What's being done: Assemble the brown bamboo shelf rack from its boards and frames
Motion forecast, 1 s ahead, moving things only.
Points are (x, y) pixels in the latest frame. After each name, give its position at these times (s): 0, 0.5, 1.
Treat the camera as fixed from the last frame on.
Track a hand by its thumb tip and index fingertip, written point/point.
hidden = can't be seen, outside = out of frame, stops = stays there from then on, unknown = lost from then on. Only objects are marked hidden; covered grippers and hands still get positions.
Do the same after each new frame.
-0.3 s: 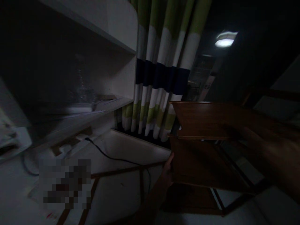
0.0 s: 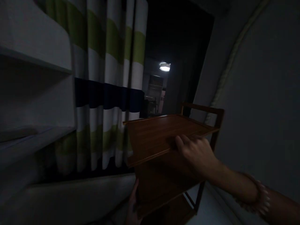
left hand: (141, 199)/(139, 183) (146, 177)/(146, 171) (149, 173)/(150, 167)
right hand: (182, 144)/(179, 145) (186, 137)/(192, 134) (196, 135)/(196, 130)

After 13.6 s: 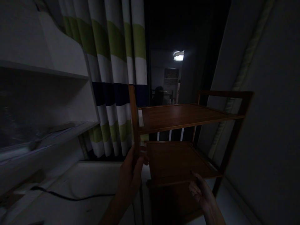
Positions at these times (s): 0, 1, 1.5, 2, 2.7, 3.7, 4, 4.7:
partly assembled bamboo shelf rack: hidden (183, 155) (178, 157) (178, 159) (178, 159) (174, 160) (172, 160) (174, 157)
bamboo ladder-like side frame: (137, 159) (136, 157) (133, 157) (134, 159) (134, 159) (127, 157) (128, 159) (128, 154)
left hand: (140, 156)/(140, 144) (140, 130)/(138, 137) (134, 163)/(136, 151) (142, 172)/(142, 161) (144, 180)/(143, 169) (146, 180)/(141, 166) (146, 178)/(142, 162) (146, 179)/(147, 175)

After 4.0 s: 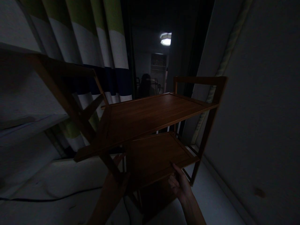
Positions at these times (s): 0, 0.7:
left hand: (129, 170)/(125, 155) (130, 170)/(131, 166)

